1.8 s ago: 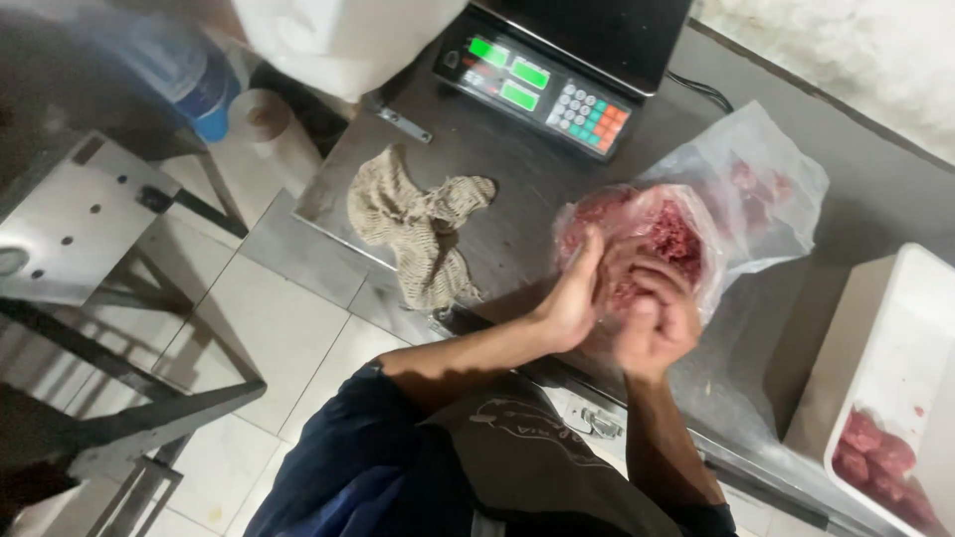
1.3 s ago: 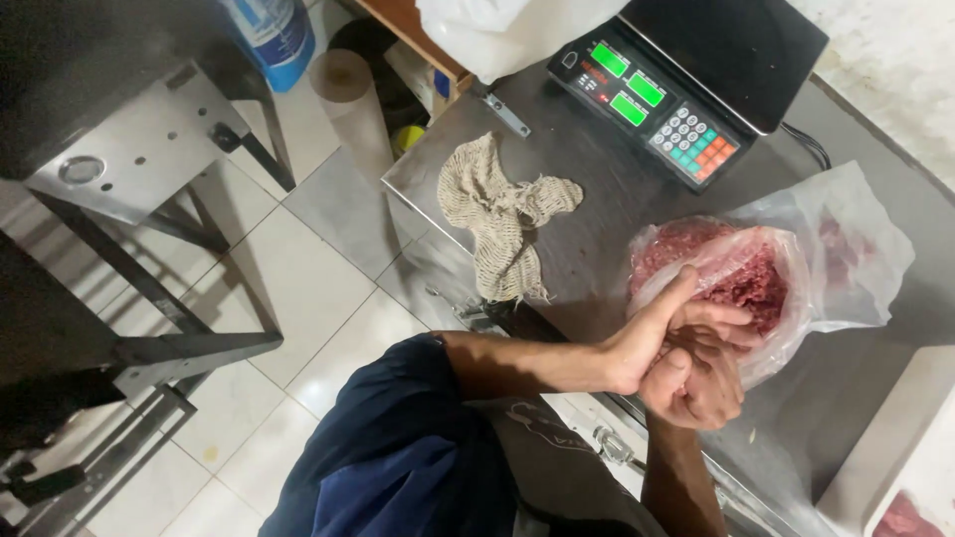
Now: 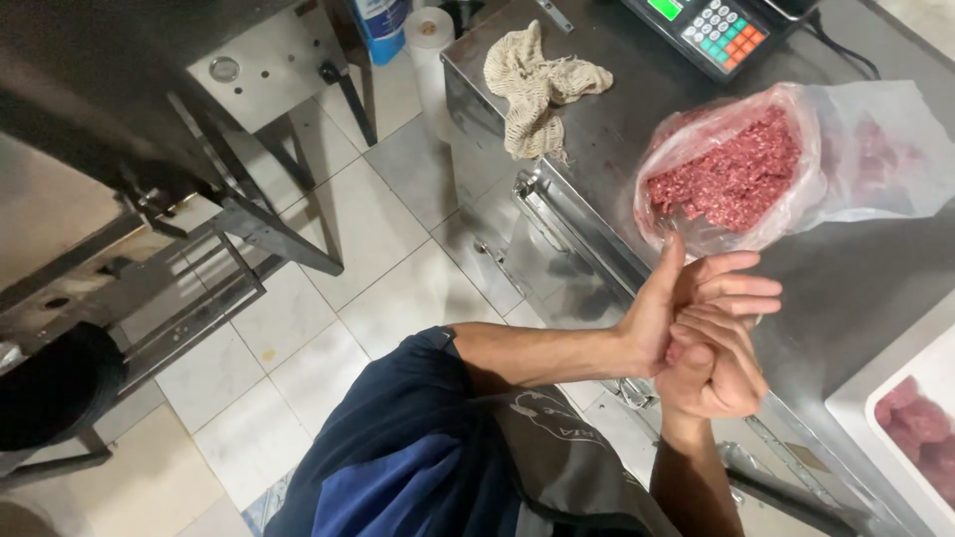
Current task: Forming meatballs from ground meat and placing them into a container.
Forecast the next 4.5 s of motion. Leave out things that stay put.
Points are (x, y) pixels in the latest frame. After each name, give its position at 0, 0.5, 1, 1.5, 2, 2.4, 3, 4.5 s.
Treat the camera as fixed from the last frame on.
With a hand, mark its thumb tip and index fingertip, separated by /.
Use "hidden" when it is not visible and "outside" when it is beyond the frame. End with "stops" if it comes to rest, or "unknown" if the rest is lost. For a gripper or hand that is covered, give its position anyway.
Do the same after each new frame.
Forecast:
ground meat ball: (675, 352) hidden hidden hidden (780, 401) (783, 468) outside hidden
left hand: (672, 232)/(758, 262) (709, 249)/(785, 286) (745, 232)/(819, 289) (777, 236)/(864, 320) (800, 296)/(882, 400) (817, 369)/(897, 448) (831, 444)/(912, 511) (817, 398)/(927, 489)
right hand: (710, 344)/(685, 322) (733, 331)/(718, 332) (766, 324)/(760, 308) (773, 335)/(769, 314) (793, 431)/(812, 399) outside/(855, 517) outside outside/(819, 508)

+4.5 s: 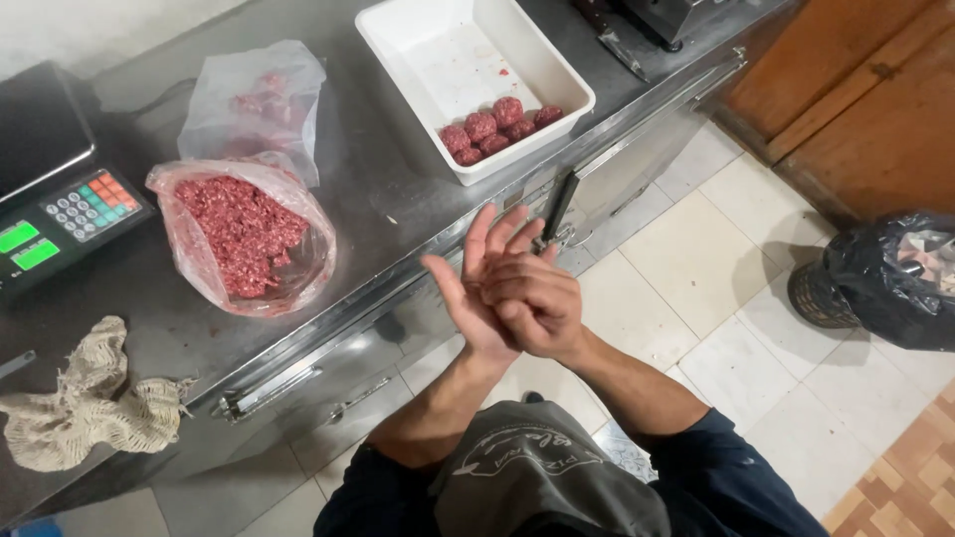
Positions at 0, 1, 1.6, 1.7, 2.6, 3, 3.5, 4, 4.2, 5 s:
ground meat ball: hidden (504, 289) (505, 279) (484, 285) hidden hidden (509, 277) (519, 253) (501, 253) (544, 254)
left hand: (416, 264)/(492, 208) (455, 239)/(517, 223) (454, 227)/(514, 215) (441, 229)/(504, 214) (469, 236)/(518, 218) (450, 236)/(512, 202) (468, 239)/(525, 221) (472, 218)/(521, 206) (462, 218)/(511, 213) (545, 256)/(551, 225)
right hand: (507, 299)/(494, 288) (511, 275)/(499, 255) (502, 313)/(484, 233) (493, 344)/(477, 254) (504, 343)/(485, 280) (506, 339)/(490, 279) (527, 313)/(523, 259) (561, 279)/(542, 190) (567, 288)/(543, 194) (601, 199)/(531, 172)

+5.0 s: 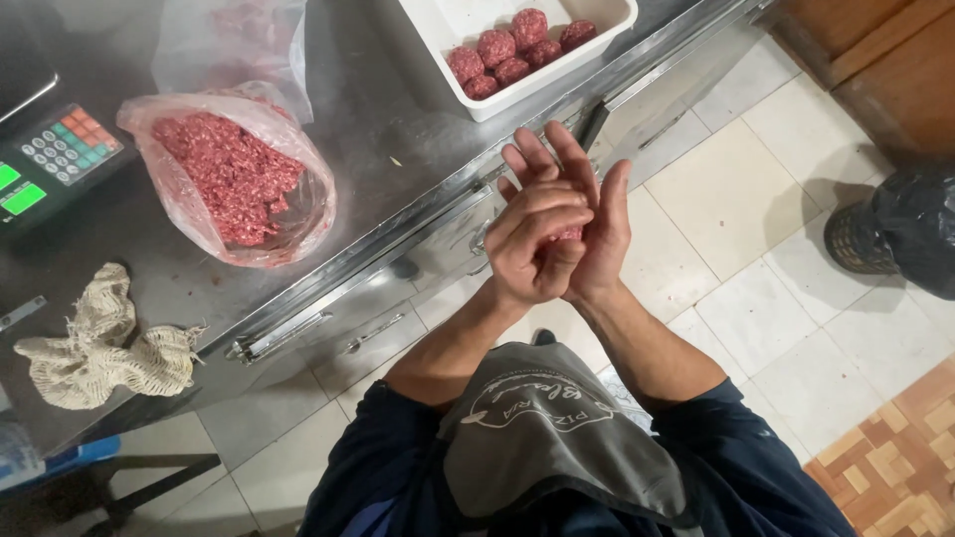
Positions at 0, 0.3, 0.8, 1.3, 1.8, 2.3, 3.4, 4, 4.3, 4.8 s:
ground meat ball: (566, 233) (555, 239) (543, 239) (535, 232) (509, 212) (487, 216) (515, 221) (507, 203) (504, 211) (420, 205)
left hand: (570, 242)/(576, 199) (566, 261)/(578, 204) (475, 255)/(536, 189) (493, 270)/(517, 156) (447, 233)/(475, 140) (397, 183)/(472, 141) (463, 178)/(525, 177) (461, 181)/(503, 164) (464, 199)/(505, 181) (350, 214)/(411, 177)
right hand: (638, 168)/(553, 125) (624, 172)/(547, 143) (613, 171)/(522, 157) (609, 176)/(526, 152) (593, 187)/(520, 154) (532, 214)/(487, 192) (583, 213)/(572, 144) (597, 169)/(551, 126) (559, 151)/(492, 127) (469, 137)/(399, 142)

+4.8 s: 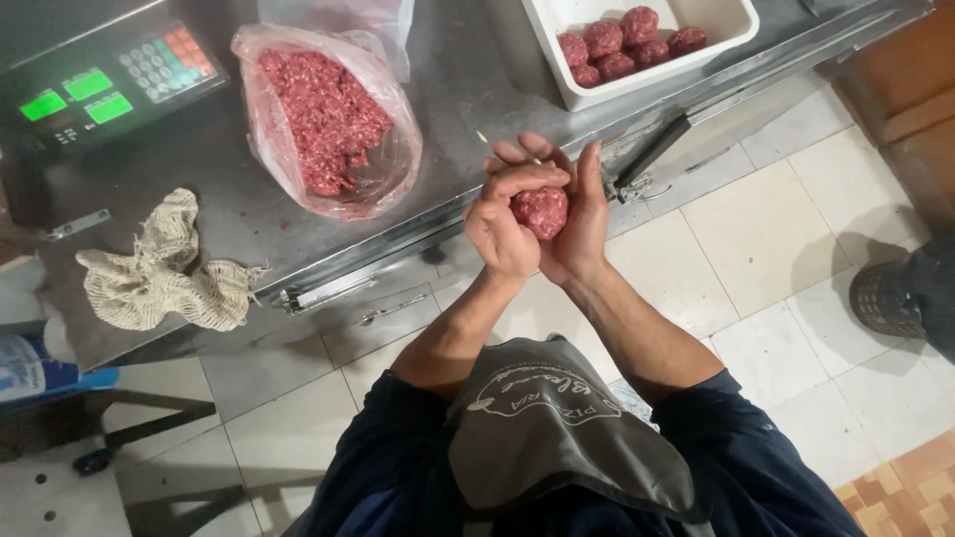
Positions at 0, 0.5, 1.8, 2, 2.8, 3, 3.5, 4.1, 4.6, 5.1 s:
ground meat ball: (540, 210) (569, 179) outside stops
lump of ground meat: hidden hidden hidden hidden hidden hidden (381, 195) (360, 200) (363, 202) (369, 212)
left hand: (483, 212)/(540, 180) (409, 223)/(434, 191) (328, 175)/(305, 168) (339, 160)/(282, 154) (328, 200)/(312, 189) (330, 206)/(311, 193) (344, 223)/(292, 191) (348, 225)/(311, 188) (346, 228)/(306, 190) (347, 230)/(313, 194)
right hand: (604, 147)/(523, 139) (598, 120)/(560, 147) outside (599, 0)/(587, 10) (375, 212)/(359, 195) (369, 218)/(352, 203) (378, 212)/(376, 170) (375, 229)/(360, 206) (369, 227)/(362, 177) (373, 233)/(354, 202)

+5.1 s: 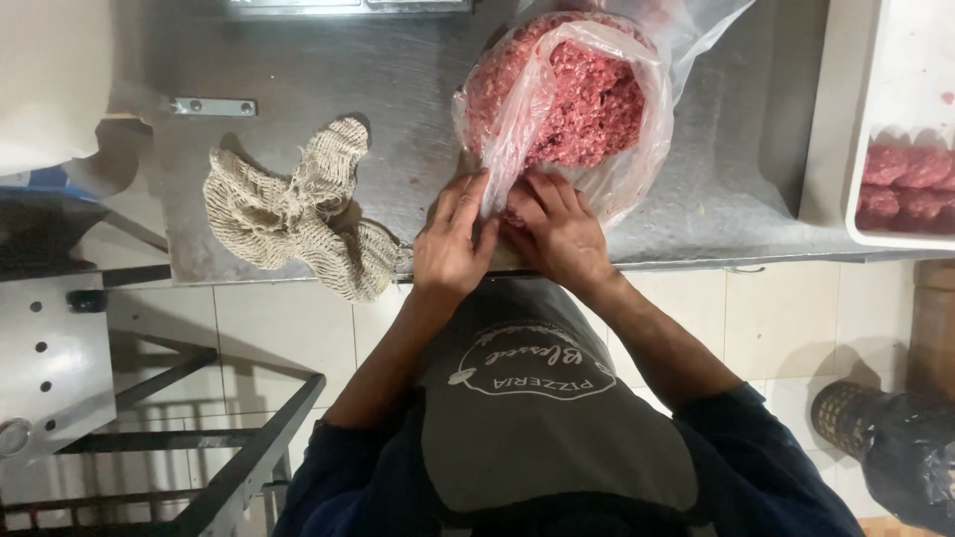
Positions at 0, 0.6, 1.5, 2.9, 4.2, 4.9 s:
lump of ground meat: (519, 207) (590, 162) hidden outside hidden hidden
left hand: (494, 223)/(483, 168) (510, 154)/(560, 117) (526, 142)/(628, 139) outside (557, 178)/(560, 158) (557, 200)/(554, 174)
right hand: (508, 229)/(511, 189) (588, 160)/(607, 141) (589, 219)/(584, 210) (630, 225)/(622, 172) (582, 196)/(586, 166) (568, 188)/(576, 164)

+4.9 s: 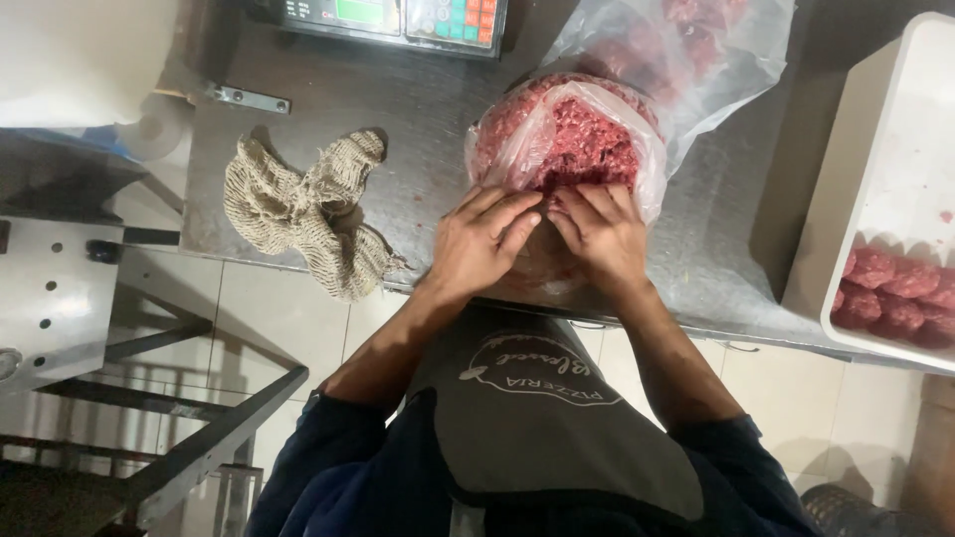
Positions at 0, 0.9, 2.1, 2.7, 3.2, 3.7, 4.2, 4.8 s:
small pinch of ground meat: (555, 201) (548, 235) hidden hidden hidden hidden hidden hidden
left hand: (535, 218)/(536, 193) (528, 229)/(540, 220) unknown
right hand: (554, 211)/(563, 190) (551, 252)/(551, 231) (588, 244)/(602, 197) (579, 225)/(577, 205) (601, 232)/(603, 213) (612, 236)/(613, 220) (608, 237)/(609, 217) (619, 233)/(620, 214)

